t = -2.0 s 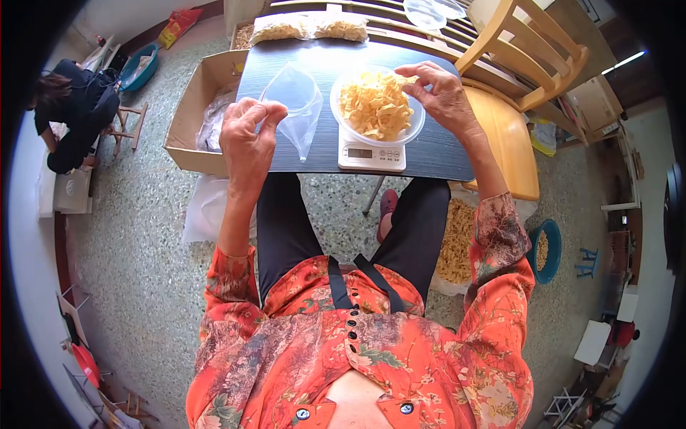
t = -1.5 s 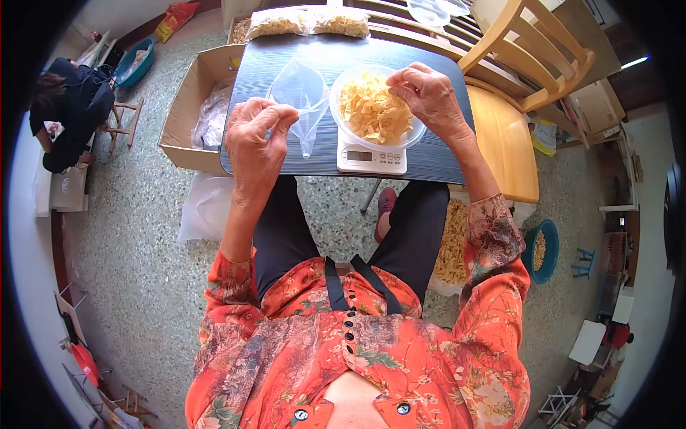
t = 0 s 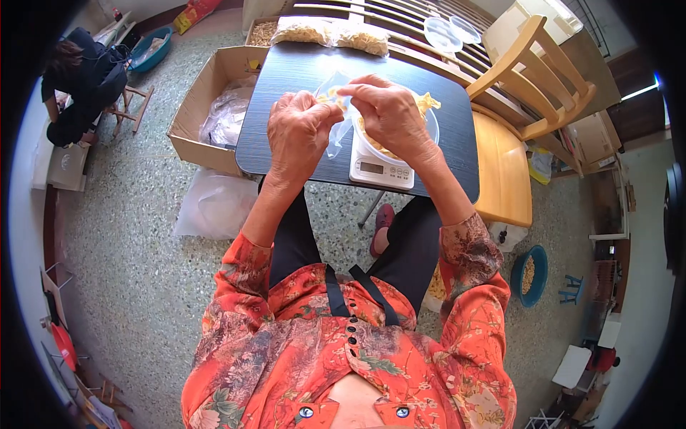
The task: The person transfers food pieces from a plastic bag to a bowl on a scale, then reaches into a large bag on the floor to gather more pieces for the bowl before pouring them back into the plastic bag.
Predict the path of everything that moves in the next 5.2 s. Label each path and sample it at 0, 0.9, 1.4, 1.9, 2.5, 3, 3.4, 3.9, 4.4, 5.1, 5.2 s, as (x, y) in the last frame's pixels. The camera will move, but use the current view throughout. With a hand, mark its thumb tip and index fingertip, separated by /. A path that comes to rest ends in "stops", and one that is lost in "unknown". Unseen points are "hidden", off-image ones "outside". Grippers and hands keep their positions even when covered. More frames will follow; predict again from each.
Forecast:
pinch of yellow dried food strips: (328, 98) (336, 132) hidden hidden (329, 127) hidden hidden hidden hidden hidden hidden
pinch of yellow dried food strips: hidden (412, 107) (433, 105) (446, 91) (421, 103) hidden hidden hidden hidden hidden hidden
pinch of yellow dried food strips: hidden hidden hidden hidden hidden hidden (425, 128) (435, 102) (343, 114) hidden hidden
left hand: (338, 119)/(338, 114) (333, 128)/(333, 121) (336, 127)/(335, 119) (337, 125)/(338, 117) (328, 119)/(326, 111) (337, 125)/(335, 117) (342, 127)/(341, 119) (344, 124)/(343, 118) (335, 121)/(334, 115) (325, 118)/(324, 112) (325, 120)/(326, 113)
right hand: (355, 100)/(341, 88) (407, 105)/(415, 99) (448, 97)/(447, 98) (462, 84)/(463, 86) (435, 98)/(436, 94) (411, 142)/(413, 127) (429, 128)/(431, 120) (453, 108)/(451, 105) (385, 89)/(398, 79) (407, 127)/(411, 114) (412, 124)/(416, 114)

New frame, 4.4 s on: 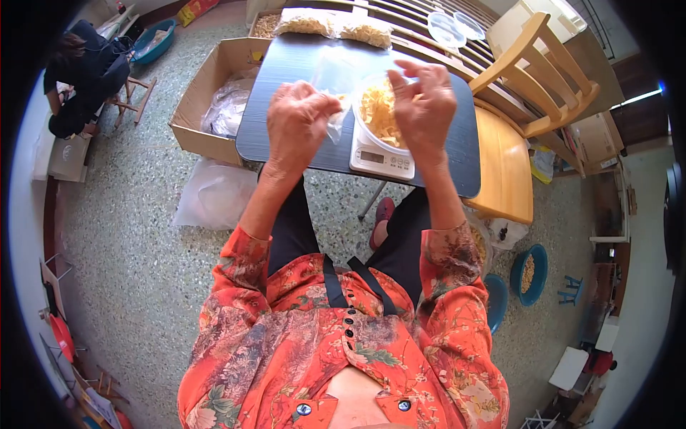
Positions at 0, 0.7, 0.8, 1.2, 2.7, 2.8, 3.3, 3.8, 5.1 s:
pinch of yellow dried food strips: hidden (410, 111) (414, 111) (444, 101) hidden hidden hidden hidden hidden
pinch of yellow dried food strips: hidden hidden hidden hidden hidden hidden (404, 102) (420, 93) (344, 89)
right hand: (386, 76)/(399, 67) (409, 116)/(412, 104) (414, 114)/(418, 104) (439, 101)/(438, 104) (417, 112)/(423, 105) (415, 113)/(423, 103) (400, 108)/(408, 97) (422, 95)/(427, 94) (394, 84)/(398, 75)

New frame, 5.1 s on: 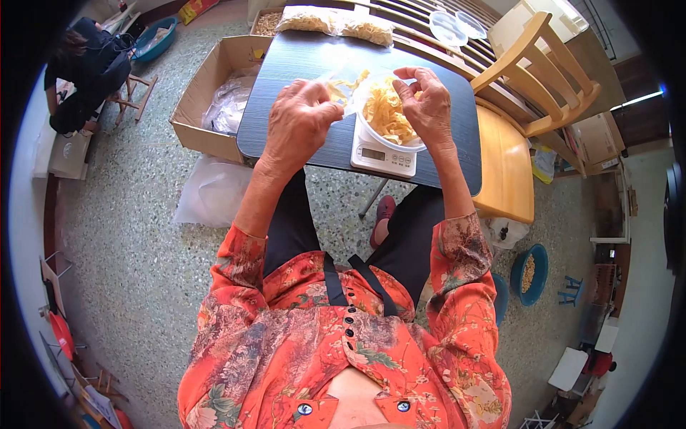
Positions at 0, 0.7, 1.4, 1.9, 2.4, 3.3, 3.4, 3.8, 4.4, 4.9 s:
small clear plastic bag: (340, 89) (334, 88) (333, 88) (342, 87) (341, 82) (325, 89) (328, 90) (340, 89) (340, 86) (344, 79)
pinch of yellow dried food strips: hidden hidden (398, 87) (427, 70) (403, 54) hidden hidden hidden hidden hidden
pinch of yellow dried food strips: hidden hidden hidden hidden hidden hidden hidden (400, 117) (444, 86) (356, 62)
left hand: (337, 116)/(337, 113) (332, 110)/(332, 102) (332, 107)/(334, 99) (338, 104)/(340, 96) (339, 102)/(341, 95) (326, 105)/(325, 95) (329, 105)/(328, 95) (342, 109)/(342, 101) (341, 110)/(343, 102) (344, 113)/(347, 108)
right hand: (396, 81)/(400, 72) (374, 99)/(384, 75) (397, 93)/(405, 85) (428, 70)/(430, 74) (411, 51)/(415, 54) (428, 106)/(431, 102) (419, 116)/(427, 104) (401, 120)/(402, 106) (444, 93)/(441, 93) (368, 69)/(372, 69)

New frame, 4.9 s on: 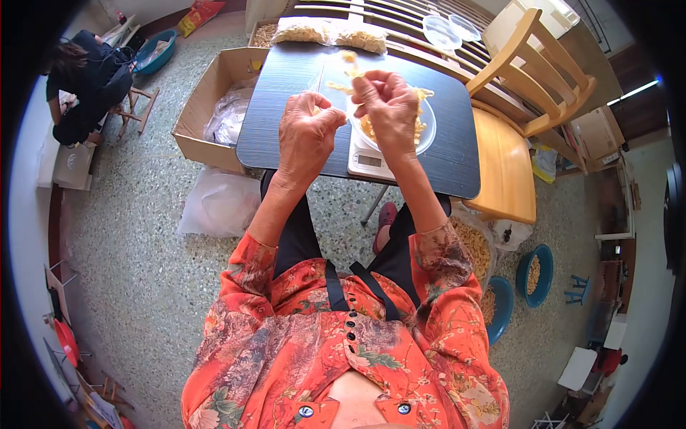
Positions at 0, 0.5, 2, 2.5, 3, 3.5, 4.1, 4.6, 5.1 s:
small clear plastic bag: (337, 88) (324, 92) (337, 99) (331, 98) (327, 99) (330, 97) (337, 96) (334, 95) (324, 104)
pinch of yellow dried food strips: (347, 71) (315, 97) hidden hidden hidden hidden hidden hidden hidden
pinch of yellow dried food strips: hidden hidden (418, 94) (334, 104) hidden hidden hidden hidden hidden
pinch of yellow dried food strips: hidden hidden hidden hidden hidden (389, 94) (411, 86) (392, 71) (319, 100)
left hand: (338, 122)/(341, 116) (325, 120)/(328, 113) (335, 122)/(336, 114) (332, 122)/(333, 116) (327, 123)/(327, 116) (332, 121)/(332, 114) (338, 123)/(338, 115) (337, 118)/(338, 111) (322, 120)/(323, 112)
right hand: (359, 78)/(363, 77) (355, 91)/(349, 81) (421, 95)/(422, 94) (371, 84)/(377, 85) (387, 96)/(394, 78) (397, 95)/(396, 91) (422, 92)/(423, 89) (409, 81)/(412, 78) (343, 108)/(327, 104)

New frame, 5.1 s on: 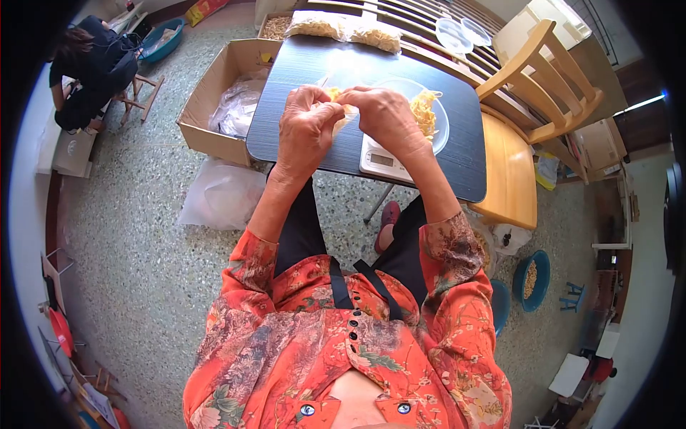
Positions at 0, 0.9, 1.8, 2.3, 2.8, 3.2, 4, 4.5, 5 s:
pinch of yellow dried food strips: hidden hidden (422, 104) (418, 74) (340, 101) hidden hidden hidden hidden
pinch of yellow dried food strips: hidden hidden hidden hidden hidden hidden (419, 108) (425, 103) (434, 95)
right hand: (360, 106)/(343, 100) (402, 118)/(410, 106) (427, 100)/(429, 98) (421, 79)/(421, 80) (358, 96)/(359, 85) (337, 116)/(338, 119) (414, 113)/(425, 106) (427, 108)/(430, 105) (450, 96)/(447, 97)

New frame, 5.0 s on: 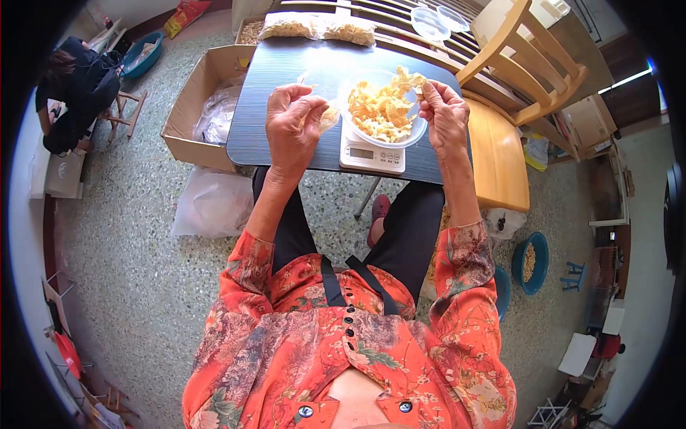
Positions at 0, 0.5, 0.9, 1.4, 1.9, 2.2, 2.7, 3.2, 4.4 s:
small clear plastic bag: (323, 99) (322, 102) (317, 99) (313, 107) (317, 101) (322, 101) (320, 102) (323, 100) (289, 134)
pinch of yellow dried food strips: (408, 83) (401, 52) (330, 73) (317, 104) (318, 93) hidden hidden hidden hidden
pinch of yellow dried food strips: hidden hidden hidden hidden hidden hidden (383, 103) (402, 90) hidden
left hand: (323, 106)/(322, 99) (323, 111)/(323, 102) (319, 115)/(319, 107) (314, 116)/(314, 108) (315, 112)/(312, 104) (327, 109)/(325, 101) (322, 113)/(319, 106) (324, 116)/(324, 107) (283, 114)/(281, 110)
right hand: (425, 82)/(422, 83) (421, 58)/(420, 59) (347, 69)/(348, 72) (315, 103)/(307, 93) (404, 107)/(404, 101) (375, 110)/(381, 94) (389, 102)/(392, 99) (413, 88)/(411, 92) (294, 145)/(295, 119)

